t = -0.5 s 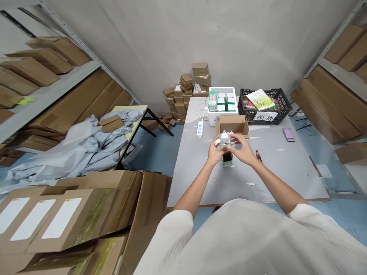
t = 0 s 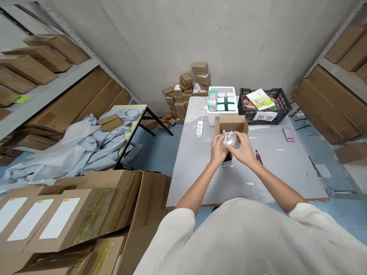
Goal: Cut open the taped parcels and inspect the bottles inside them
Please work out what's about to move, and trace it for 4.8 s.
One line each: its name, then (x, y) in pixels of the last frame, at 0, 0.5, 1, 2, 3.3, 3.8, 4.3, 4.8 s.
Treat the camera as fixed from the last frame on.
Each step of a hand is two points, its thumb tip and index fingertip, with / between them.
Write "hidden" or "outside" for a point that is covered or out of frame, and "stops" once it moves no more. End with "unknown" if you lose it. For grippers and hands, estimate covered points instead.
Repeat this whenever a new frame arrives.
cream bottle: (229, 141) (230, 143) (228, 150) (226, 158) hidden hidden hidden hidden
left hand: (229, 145)/(227, 135) (221, 154)/(220, 148) (223, 158)/(222, 152) (223, 158)/(222, 155) (225, 160)/(224, 155) (226, 161)/(225, 156) (226, 165)/(226, 157) (223, 145)/(221, 142)
right hand: (227, 145)/(231, 132) (235, 143)/(235, 132) (232, 151)/(229, 142) (230, 157)/(229, 150) (232, 156)/(230, 153) (231, 160)/(230, 154) (232, 160)/(229, 154) (232, 161)/(234, 157)

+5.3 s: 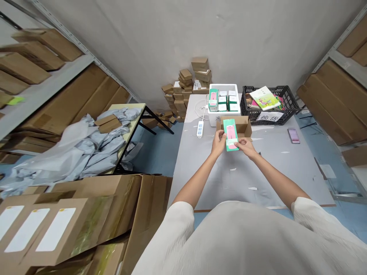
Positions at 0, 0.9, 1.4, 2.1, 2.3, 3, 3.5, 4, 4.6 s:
green and pink product box: (231, 134) (220, 96) stops
open cardboard box with crumpled paper: (239, 128) (232, 132) (234, 134) (233, 135) (232, 138) (203, 149) (180, 145) (175, 171) (175, 171)
left hand: (225, 133)/(223, 130) (218, 128)/(220, 123) (218, 130)/(220, 126) (219, 134)/(221, 135) (217, 140)/(219, 141) (185, 159)/(177, 156) (158, 165)/(151, 162) (154, 165)/(148, 161) (174, 169)/(171, 164)
right hand: (233, 143)/(239, 143) (222, 102)/(225, 103) (228, 104)/(228, 108) (248, 132)/(246, 135) (248, 136)/(246, 139) (217, 149)/(216, 149) (190, 148)/(189, 146) (184, 143)/(182, 146) (189, 153)/(187, 157)

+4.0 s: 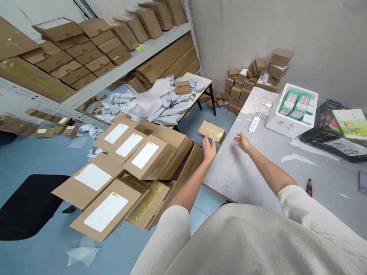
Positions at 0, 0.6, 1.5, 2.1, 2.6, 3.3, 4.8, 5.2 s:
taped parcel with white label: (148, 156) (148, 156) (148, 156) (148, 156) (150, 157) (153, 156) (263, 159) (269, 163)
left hand: (213, 139)/(208, 134) (227, 151)/(225, 145) (191, 204)/(186, 197) (157, 207)/(153, 197) (158, 177)/(141, 173) (161, 171)/(140, 170) (252, 170)/(250, 156) (258, 171)/(252, 156)
right hand: (241, 132)/(236, 133) (245, 144)/(241, 147) (199, 191)/(198, 191) (163, 192)/(165, 189) unknown

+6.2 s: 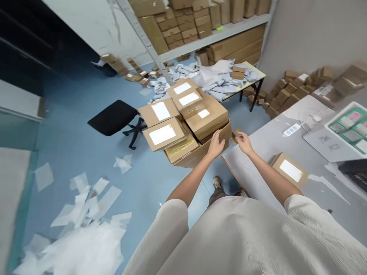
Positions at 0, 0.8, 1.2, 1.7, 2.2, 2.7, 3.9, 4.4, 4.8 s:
taped parcel with white label: (163, 134) (166, 135) (181, 131) (235, 135) (253, 150) (251, 150) (252, 156) stops
taped parcel with white label: (189, 99) (189, 99) (189, 99) (189, 99) (189, 99) (189, 99) (188, 101) (201, 103) (235, 112)
left hand: (223, 140)/(222, 129) (162, 143)/(151, 136) (174, 140)/(165, 131) (229, 142)/(225, 130) (248, 156)/(246, 146) (240, 149)/(239, 141) (188, 116)/(182, 108) (200, 119)/(195, 109) (229, 128)/(228, 117)
right hand: (236, 137)/(236, 133) (179, 133)/(179, 126) (193, 126)/(196, 124) (249, 136)/(249, 134) (264, 152)/(266, 147) (256, 146)/(254, 142) (196, 106)/(199, 98) (210, 107)/(213, 101) (243, 119)/(247, 113)

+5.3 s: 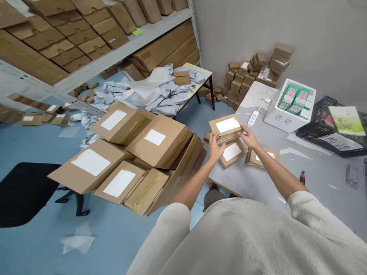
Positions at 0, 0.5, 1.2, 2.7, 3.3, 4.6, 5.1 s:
taped parcel with white label: (264, 157) (264, 157) (264, 157) (264, 157) (264, 157) (270, 147) (267, 144)
taped parcel with white label: (232, 152) (232, 152) (229, 157) (247, 143) (249, 139) stops
taped parcel with white label: (227, 127) (233, 126) (235, 131) (232, 132) (234, 129) stops
left hand: (223, 144)/(221, 134) (226, 138)/(227, 130) (226, 140)/(230, 134) (223, 151)/(232, 143) (235, 148)/(241, 142) (258, 159)/(262, 152) (257, 160)/(262, 151)
right hand: (238, 133)/(239, 125) (240, 132)/(242, 127) (231, 150)/(234, 142) (243, 154)/(244, 141) (248, 152)/(251, 145) (266, 154)/(270, 154) (264, 158)/(268, 150)

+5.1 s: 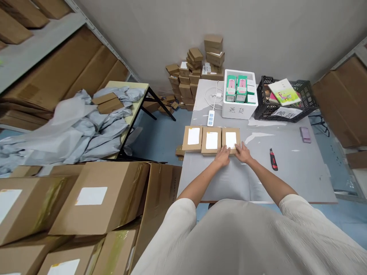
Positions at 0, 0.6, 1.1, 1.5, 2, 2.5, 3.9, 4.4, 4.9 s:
taped parcel with white label: (231, 141) (255, 148) (267, 151) (265, 151) (260, 152) (262, 152) (267, 157) (263, 160) (265, 165)
left hand: (229, 159)/(231, 147) (247, 168)/(248, 155) (252, 167)/(252, 157) (245, 158)/(242, 148) (245, 160)/(243, 146) (241, 150)/(233, 138) (240, 146)/(235, 143) unknown
right hand: (235, 153)/(236, 144) (252, 158)/(253, 148) (259, 160)/(256, 152) (254, 156)/(249, 155) (259, 154)/(258, 148) (260, 148)/(261, 141) (264, 151)/(261, 147) (265, 151)/(260, 152) (265, 153)/(259, 153)

